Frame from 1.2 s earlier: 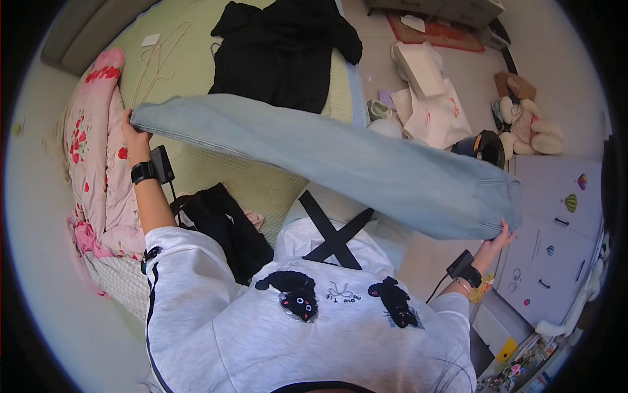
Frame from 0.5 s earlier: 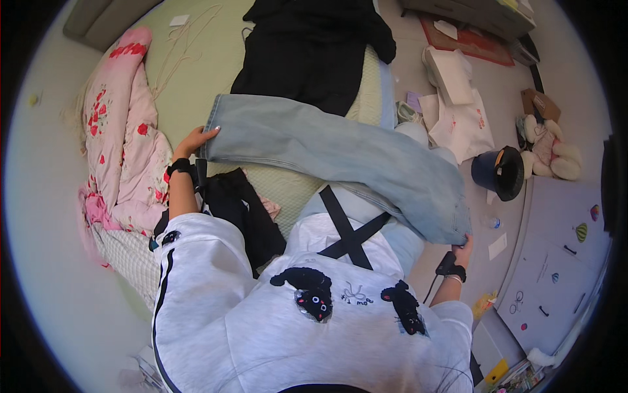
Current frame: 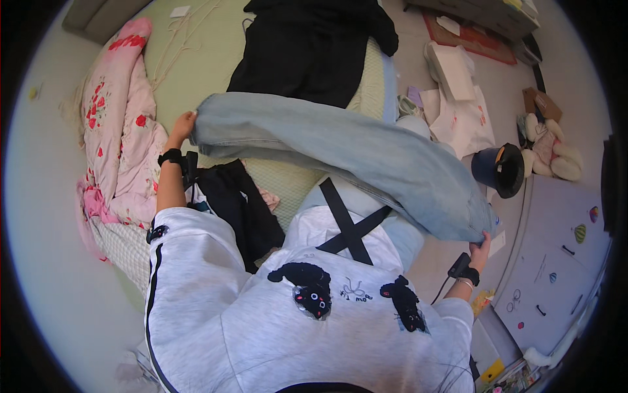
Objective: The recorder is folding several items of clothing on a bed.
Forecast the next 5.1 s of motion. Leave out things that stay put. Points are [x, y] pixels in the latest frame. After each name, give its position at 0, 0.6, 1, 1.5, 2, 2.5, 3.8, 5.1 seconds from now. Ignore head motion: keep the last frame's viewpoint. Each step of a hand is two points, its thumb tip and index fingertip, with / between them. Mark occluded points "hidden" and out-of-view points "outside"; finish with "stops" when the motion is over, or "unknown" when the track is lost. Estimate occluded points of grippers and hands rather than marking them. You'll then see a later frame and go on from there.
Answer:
light blue jeans: [343, 144] [343, 146] [351, 146] [359, 144] [357, 126] [352, 148] [339, 143] [321, 138]
left hand: [200, 111]/[199, 114] [205, 130]/[199, 126] [214, 136]/[212, 132] [183, 87]/[182, 85] [176, 83]/[174, 78] [273, 97]/[284, 78] [352, 132]/[343, 134] [217, 120]/[221, 128]
right hand: [476, 241]/[484, 233] [470, 237]/[479, 228] [473, 232]/[478, 226] [526, 222]/[524, 217] [505, 230]/[506, 226] [462, 232]/[463, 228] [378, 207]/[373, 176] [426, 189]/[442, 177]

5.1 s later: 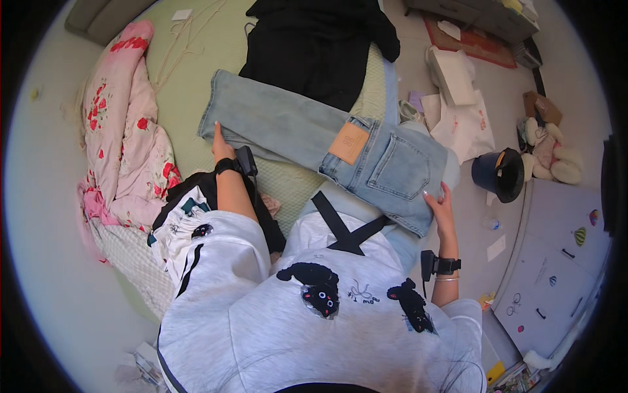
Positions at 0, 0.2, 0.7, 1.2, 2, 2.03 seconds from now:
light blue jeans: [324, 142] [329, 138] [384, 159] [391, 162] [386, 161] [385, 161]
left hand: [221, 121]/[224, 130] [223, 111]/[221, 110] [405, 212]/[429, 200] [388, 232]/[411, 222] [429, 230]/[429, 228] [430, 230]/[430, 227]
right hand: [426, 195]/[442, 184] [428, 195]/[446, 184] [469, 192]/[447, 178] [442, 197]/[454, 182] [445, 164]/[452, 147] [444, 162]/[451, 146]

